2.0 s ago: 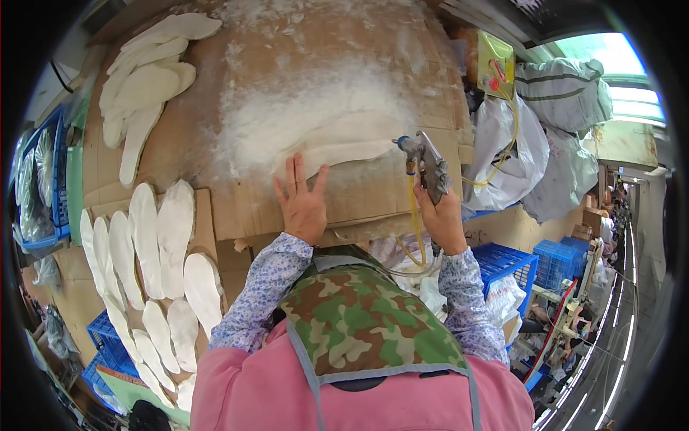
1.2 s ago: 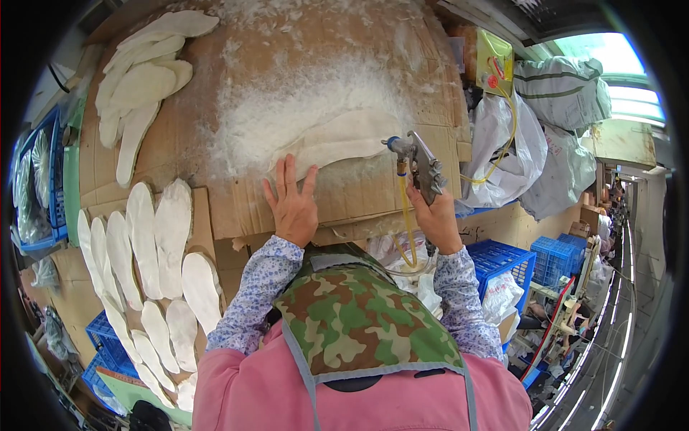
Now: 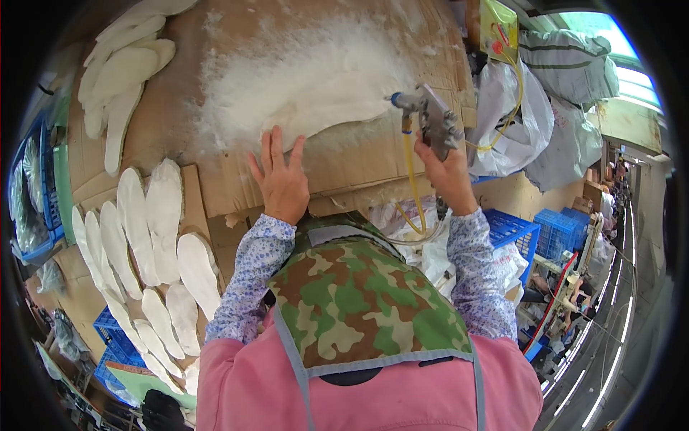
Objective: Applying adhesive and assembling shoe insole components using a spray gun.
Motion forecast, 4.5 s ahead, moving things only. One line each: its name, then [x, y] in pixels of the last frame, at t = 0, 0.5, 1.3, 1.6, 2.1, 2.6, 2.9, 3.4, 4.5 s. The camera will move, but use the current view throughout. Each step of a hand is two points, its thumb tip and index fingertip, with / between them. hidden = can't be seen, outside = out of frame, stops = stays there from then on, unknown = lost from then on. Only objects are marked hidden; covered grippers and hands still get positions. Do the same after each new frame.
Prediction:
metal spray gun: [433, 119] [405, 122] [336, 150] [325, 163] [382, 128] [348, 155] [415, 129] [456, 104] [466, 136]
white fleece insole: [328, 108] [328, 108] [328, 108] [328, 108] [328, 108] [328, 108] [328, 108] [324, 101] [278, 205]
left hand: [293, 171]/[300, 137] [285, 179]/[289, 145] [281, 184]/[281, 151] [280, 184]/[281, 153] [277, 184]/[280, 153] [255, 166]/[249, 153] [252, 151]/[240, 133] [242, 141]/[232, 130] [235, 293]/[215, 272]
right hand: [417, 146]/[418, 138] [395, 150]/[398, 139] [344, 179]/[347, 166] [336, 188]/[337, 174] [377, 160]/[381, 150] [360, 179]/[361, 163] [400, 158]/[399, 152] [449, 118]/[446, 121] [360, 134]/[353, 134]

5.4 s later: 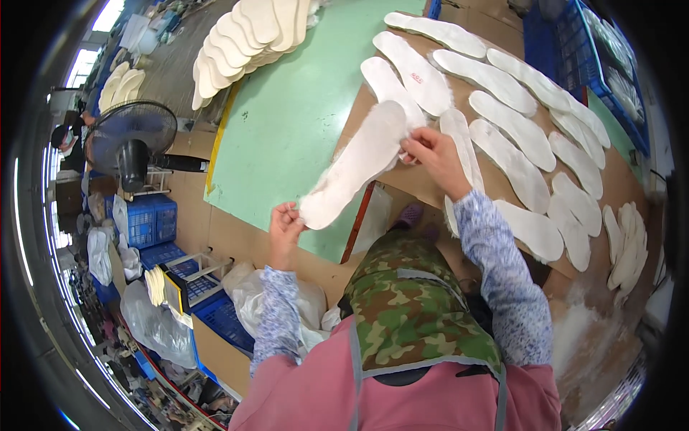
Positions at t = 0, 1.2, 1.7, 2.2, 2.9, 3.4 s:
white fleece insole: [356, 164] [372, 160] [377, 160] [377, 160] [375, 161] [365, 173]
left hand: [303, 220]/[295, 205] [395, 227]/[395, 219] [418, 219]/[421, 212] [384, 222]/[382, 225] [350, 176]/[365, 169] [340, 185]/[351, 167]
right hand: [406, 142]/[404, 146] [430, 158]/[424, 148] [424, 229]/[419, 233] [463, 250]/[458, 245] [551, 260]/[551, 245] [561, 258]/[558, 245]

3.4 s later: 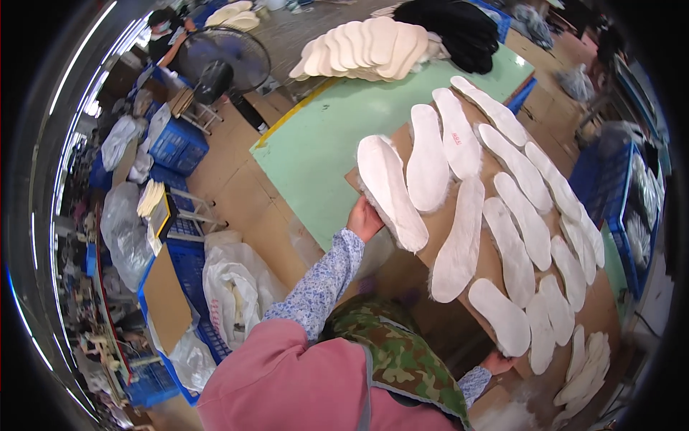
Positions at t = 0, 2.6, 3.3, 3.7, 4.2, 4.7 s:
white fleece insole: [390, 194] [121, 219] [119, 154] hidden hidden hidden
cardboard sheet with white insoles: [495, 221] [144, 175] [146, 129] [151, 113] [153, 107] [156, 104]
left hand: [366, 193]/[381, 186] [144, 265]/[142, 258] unknown
right hand: [519, 354]/[521, 343] [187, 132]/[182, 137] [178, 104]/[173, 108] [180, 95]/[177, 99] [179, 92]/[176, 97] [181, 90]/[178, 95]

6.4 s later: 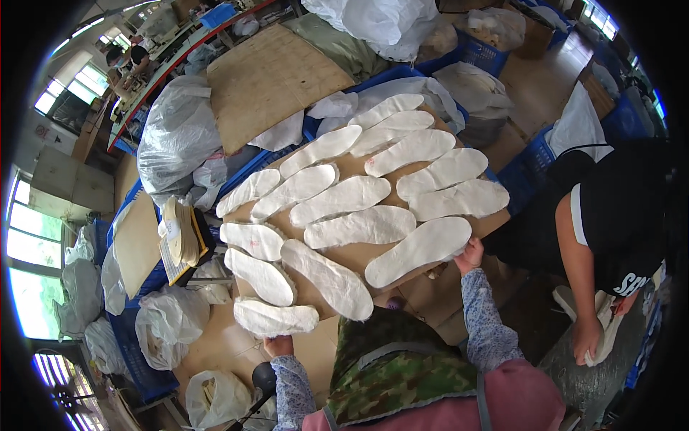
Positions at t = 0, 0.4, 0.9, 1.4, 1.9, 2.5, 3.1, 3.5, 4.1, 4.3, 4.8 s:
cardboard sheet with white insoles: [350, 210] [338, 217] [321, 222] [332, 231] [351, 379] stops
left hand: [263, 331]/[266, 317] [270, 318]/[274, 305] [280, 329]/[287, 314] [288, 343]/[298, 341] [318, 388]/[337, 378] outside/[376, 429] outside outside outside outside [350, 405]/[366, 394]
right hand: [473, 235]/[463, 232] [478, 243]/[470, 235] [474, 252]/[458, 235] [397, 291]/[398, 278] [340, 380]/[343, 371] outside outside outside outside outside [357, 410]/[359, 406]

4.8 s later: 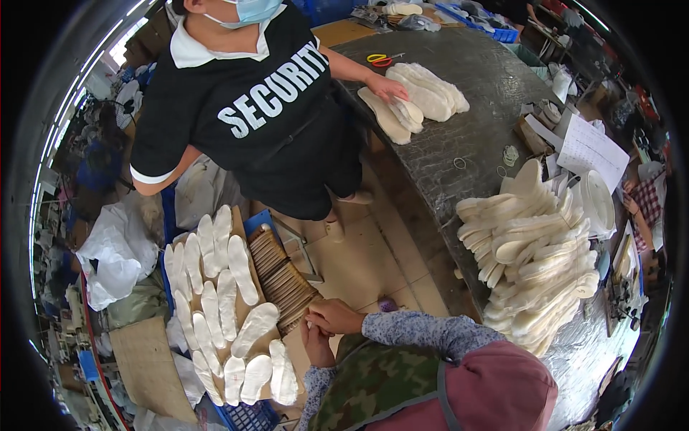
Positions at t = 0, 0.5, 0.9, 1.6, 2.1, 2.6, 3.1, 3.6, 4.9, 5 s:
left hand: [312, 322]/[311, 309] [313, 309]/[313, 299] [315, 310]/[311, 301] [314, 309]/[312, 298] [310, 310]/[312, 306] [320, 317]/[325, 317] [337, 317]/[339, 312] [357, 317]/[362, 310] [335, 323]/[339, 314] [331, 321]/[335, 312]
right hand: [308, 317]/[314, 315] [314, 297]/[323, 299] [315, 308]/[321, 310] [315, 305]/[321, 309] [321, 296]/[322, 301] [359, 276]/[359, 288] [441, 336]/[442, 334] [456, 430]/outside [429, 322]/[435, 313] [420, 315]/[425, 306]

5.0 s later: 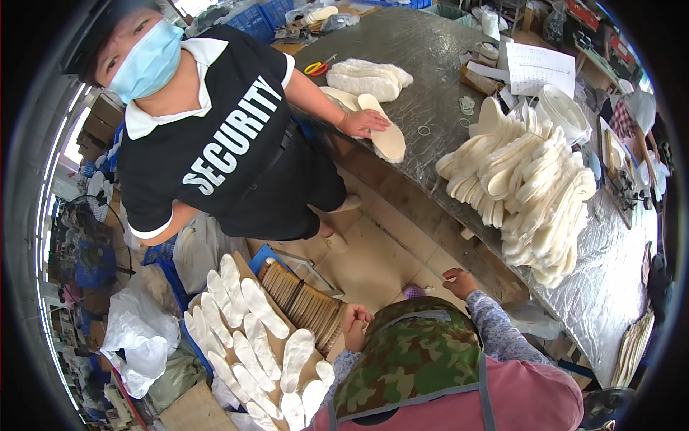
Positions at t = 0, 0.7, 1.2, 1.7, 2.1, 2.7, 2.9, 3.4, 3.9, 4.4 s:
left hand: [363, 321]/[364, 311] [346, 289]/[346, 282] [344, 277]/[344, 268] [340, 267]/[350, 262] [400, 267]/[410, 262] [526, 333]/[532, 336] [549, 330]/[554, 335] [582, 321]/[589, 318] [584, 330]/[590, 325] [583, 329]/[589, 324]
right hand: [445, 285]/[446, 275] [391, 136]/[393, 130] [338, 104]/[335, 98] [356, 126]/[356, 116] [457, 288]/[457, 283] [590, 332]/[588, 330] [605, 332]/[602, 329] [636, 302]/[637, 305] [642, 306]/[641, 312] [653, 306]/[650, 305]

